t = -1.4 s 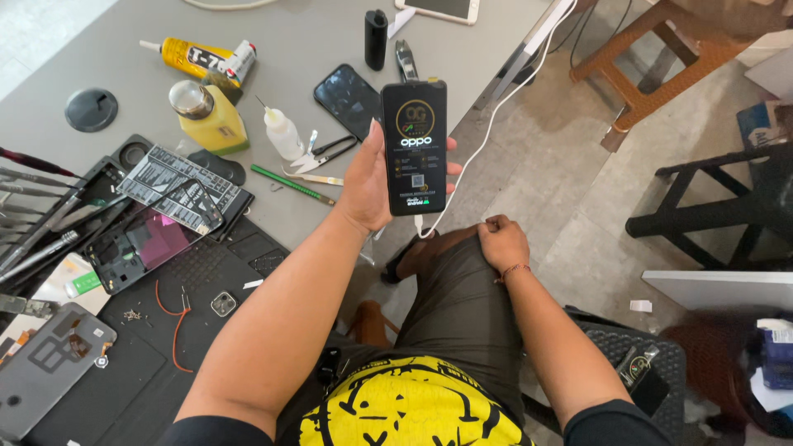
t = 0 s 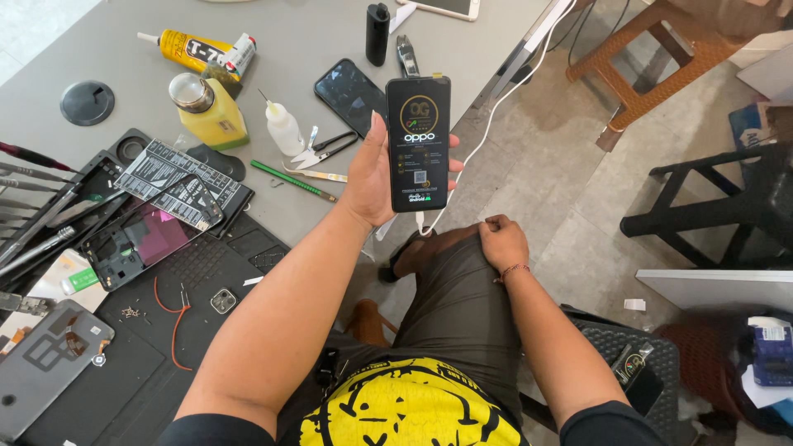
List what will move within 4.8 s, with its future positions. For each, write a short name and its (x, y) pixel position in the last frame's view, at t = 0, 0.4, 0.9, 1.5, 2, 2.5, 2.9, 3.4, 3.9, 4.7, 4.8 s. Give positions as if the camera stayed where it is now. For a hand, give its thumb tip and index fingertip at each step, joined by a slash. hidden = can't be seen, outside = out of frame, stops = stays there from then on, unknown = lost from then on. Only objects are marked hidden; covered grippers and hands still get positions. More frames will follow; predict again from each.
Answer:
black Oppo phone with open back: (418, 145) (418, 145) (416, 143) (394, 133) (393, 131) (393, 134) (409, 141) (470, 208) (528, 271) (504, 263) (484, 241)
white charging cable: (493, 110) (493, 111) (492, 109) (495, 103) (493, 103) (488, 107) (495, 105) (552, 91) (601, 97) (564, 109) (555, 113)
left hand: (380, 113)/(444, 120) (380, 113)/(444, 123) (378, 113)/(443, 119) (344, 116)/(410, 102) (344, 114)/(409, 99) (345, 118)/(409, 104) (370, 118)/(432, 114) (483, 209)/(484, 157) (548, 303)/(567, 291) (528, 272)/(544, 256) (519, 238)/(527, 199)
right hand: (480, 224)/(486, 223) (481, 225)/(487, 223) (480, 224)/(487, 222) (479, 224)/(485, 221) (480, 223)/(486, 221) (432, 217)/(439, 202) (434, 180)/(436, 170) (490, 185)/(502, 194) (548, 241)/(547, 242) (516, 247)/(516, 236) (501, 232)/(502, 226)

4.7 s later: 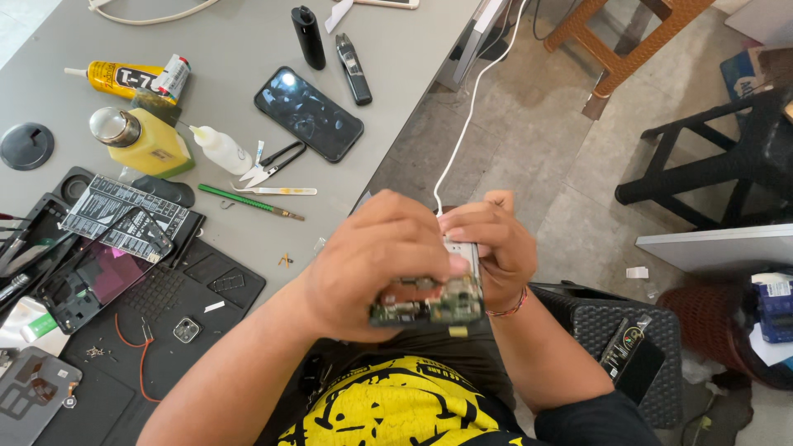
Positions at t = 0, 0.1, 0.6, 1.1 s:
black Oppo phone with open back: (431, 275) (415, 251) (400, 206) (404, 192)
left hand: (442, 289)/(457, 270) (440, 249)/(432, 211) (417, 204)/(381, 136) (417, 188)/(380, 132)
right hand: (452, 253)/(455, 240) (443, 236)/(444, 230) (424, 231)/(435, 220) (423, 225)/(438, 219)

